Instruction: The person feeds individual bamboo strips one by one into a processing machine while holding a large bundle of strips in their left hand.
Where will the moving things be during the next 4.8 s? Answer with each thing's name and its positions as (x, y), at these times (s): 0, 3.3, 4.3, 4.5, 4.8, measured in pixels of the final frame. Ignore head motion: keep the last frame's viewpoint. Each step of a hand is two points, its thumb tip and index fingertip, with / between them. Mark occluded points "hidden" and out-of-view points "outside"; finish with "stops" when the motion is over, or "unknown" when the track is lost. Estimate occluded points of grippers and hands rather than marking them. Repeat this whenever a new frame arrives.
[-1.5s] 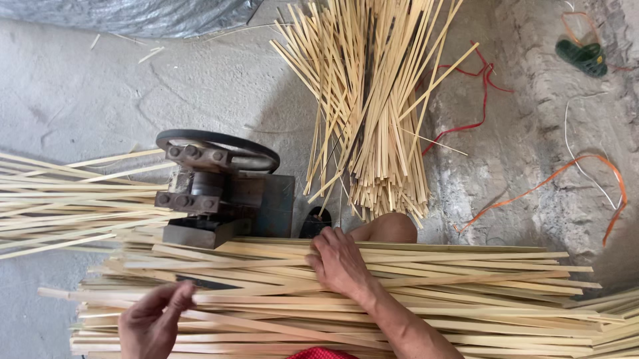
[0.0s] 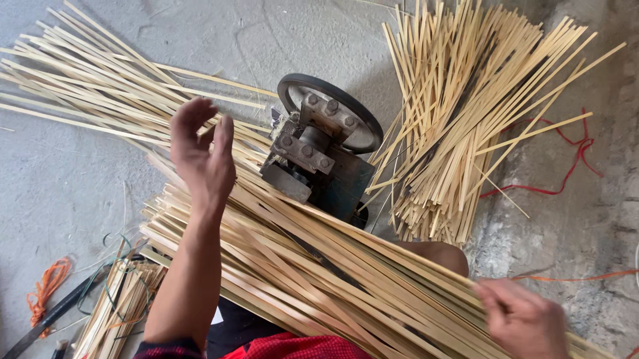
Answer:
bundle of thin bamboo strips: hidden (179, 79) (155, 112) stops
pale bamboo strip: hidden (335, 190) (202, 118) (188, 111) (183, 110)
left hand: (227, 119)/(204, 103) (227, 125)/(244, 128) (213, 123)/(231, 120) (204, 122)/(224, 117) (197, 118)/(219, 115)
right hand: (475, 284)/(478, 282) (439, 234)/(446, 232) (393, 270)/(399, 265) (391, 278)/(393, 273) (430, 291)/(432, 284)

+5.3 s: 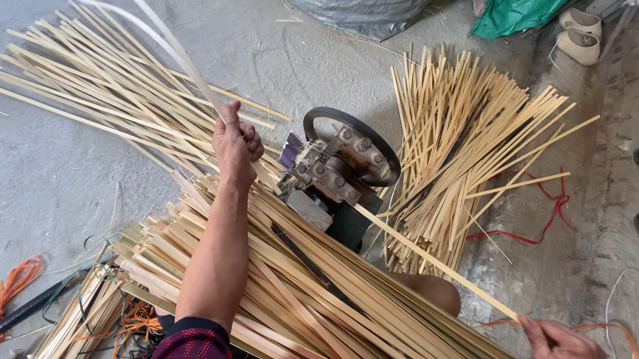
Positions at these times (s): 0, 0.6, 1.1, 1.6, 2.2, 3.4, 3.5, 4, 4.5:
bundle of thin bamboo strips: (195, 80) (232, 83) (234, 85) (196, 92) (223, 85) (197, 92) (202, 89) (229, 88) (237, 84)
pale bamboo strip: (439, 264) (367, 209) (229, 95) (206, 99) hidden hidden hidden hidden hidden
pale bamboo strip: hidden hidden hidden (466, 279) (392, 227) (208, 101) hidden hidden hidden
pale bamboo strip: hidden hidden hidden hidden hidden (461, 293) (467, 273) (401, 231) (308, 161)
left hand: (224, 108)/(243, 105) (256, 112)/(271, 121) (255, 108)/(273, 119) (215, 107)/(241, 111) (260, 108)/(269, 120) (219, 103)/(243, 109) (220, 102)/(246, 107) (266, 110)/(272, 121) (260, 106)/(278, 119)
right hand: (525, 320)/(529, 320) (473, 273)/(483, 280) (374, 271)/(377, 263) (500, 310)/(506, 300) (453, 267)/(466, 272) (486, 306)/(488, 299) (499, 300)/(503, 293) (451, 261)/(469, 279) (427, 262)/(436, 260)

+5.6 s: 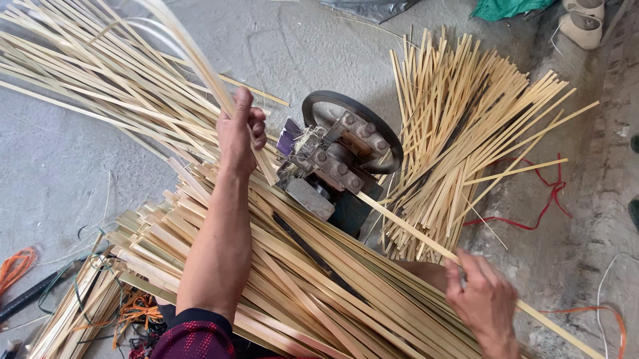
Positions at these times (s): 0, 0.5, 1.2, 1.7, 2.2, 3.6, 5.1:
bundle of thin bamboo strips: (210, 78) (235, 72) (225, 74) (206, 79) (213, 85) (228, 81) (234, 80)
pale bamboo strip: (469, 269) (375, 204) (220, 79) hidden hidden hidden hidden
pale bamboo strip: hidden hidden (406, 272) (486, 283) (456, 250) (221, 84) hidden
left hand: (243, 91)/(254, 105) (258, 95)/(273, 106) (248, 91)/(264, 101) (224, 89)/(246, 98) (253, 95)/(258, 100) (250, 97)/(268, 108) (256, 97)/(271, 110)
right hand: (445, 261)/(457, 251) (451, 246)/(462, 264) (407, 272)/(411, 270) (516, 302)/(529, 309) (533, 290)/(540, 300) (389, 275)/(392, 269) (469, 268)/(481, 274)

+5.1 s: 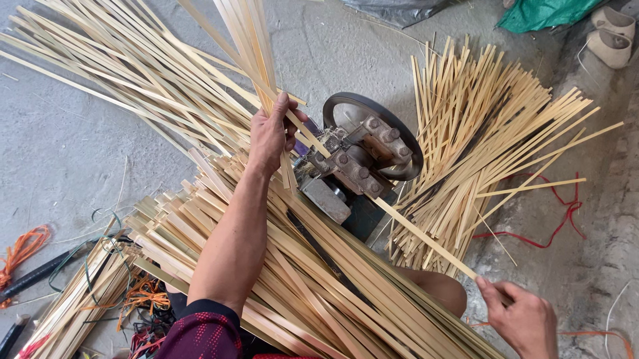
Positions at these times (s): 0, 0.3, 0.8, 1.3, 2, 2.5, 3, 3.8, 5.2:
bundle of thin bamboo strips: (262, 74) (260, 73) (239, 71) (234, 77) (252, 76) (251, 74) (242, 72) (238, 71) (249, 69)
pale bamboo strip: (384, 206) (300, 122) (245, 83) hidden hidden hidden hidden hidden hidden
pale bamboo strip: hidden hidden (450, 293) (454, 263) (321, 151) (258, 85) (251, 84) hidden hidden
pale bamboo strip: hidden hidden hidden hidden hidden hidden hidden (474, 280) (256, 86)
left hand: (282, 93)/(295, 107) (281, 88)/(295, 102) (258, 83)/(277, 97) (269, 88)/(276, 103) (278, 90)/(289, 102) (277, 88)/(289, 100) (267, 85)/(281, 97) (270, 87)/(277, 103) (272, 86)/(286, 99)
right hand: (479, 281)/(490, 288) (396, 275)/(406, 261) (479, 308)/(481, 303) (488, 282)/(492, 283) (443, 276)/(454, 271) (394, 292)/(401, 283) (419, 304)/(426, 290) (495, 289)/(501, 301) (422, 299)/(426, 294)

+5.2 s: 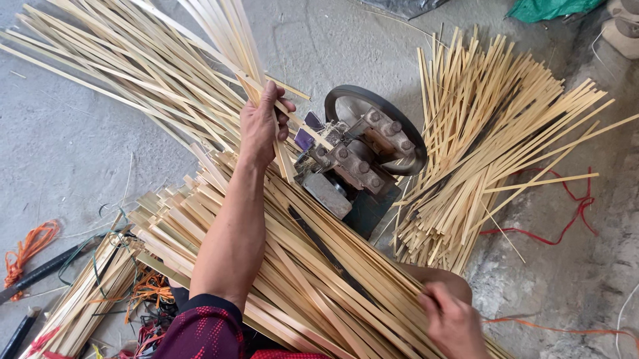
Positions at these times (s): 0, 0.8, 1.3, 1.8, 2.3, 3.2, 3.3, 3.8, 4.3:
bundle of thin bamboo strips: (247, 68) (234, 72) (255, 60) (253, 63) (231, 55) (262, 65) (264, 64) (265, 69) (240, 66)
pale bamboo strip: (424, 291) (460, 260) (377, 192) (233, 66) (233, 75) hidden hidden hidden hidden
pale bamboo strip: hidden hidden hidden hidden (489, 301) (387, 195) (356, 169) (256, 68) (242, 74)
left hand: (270, 84)/(284, 96) (265, 86)/(273, 96) (284, 83)/(291, 94) (284, 84)/(284, 93) (249, 75)/(266, 82) (298, 88)/(293, 88) (298, 89)/(295, 88) (296, 84)/(292, 85) (263, 73)/(270, 79)
right hand: (426, 295)/(429, 290) (516, 295)/(522, 300) (479, 272)/(491, 285) (371, 244)/(372, 239) (490, 308)/(495, 301) (467, 260)/(485, 276) (463, 258)/(479, 273) (376, 308)/(387, 302) (520, 336)/(522, 338)

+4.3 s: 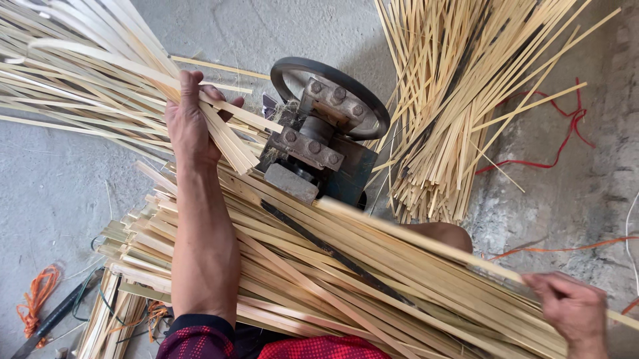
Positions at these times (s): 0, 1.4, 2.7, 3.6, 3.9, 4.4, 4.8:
bundle of thin bamboo strips: (160, 72) (183, 65) (184, 62) (185, 58) (172, 65) (152, 72) (176, 71)
dark bamboo strip: (334, 253) (332, 250) (374, 178) (161, 70) (152, 70) (138, 46) (184, 65)
pale bamboo strip: (484, 265) (176, 75) hidden hidden hidden hidden hidden
pale bamboo strip: hidden hidden hidden hidden (415, 252) (468, 220) (423, 200)
left hand: (185, 73)/(200, 77) (224, 78)/(225, 78) (231, 84)/(230, 81) (223, 79)/(228, 80) (205, 74)/(214, 83) (174, 74)/(192, 76) (216, 81)/(220, 87)
right hand: (527, 275)/(529, 276) (325, 250)/(334, 241) (448, 210)/(464, 211) (380, 235)/(384, 229) (401, 259)/(413, 253) (545, 266)/(549, 261) (498, 234)/(513, 237)

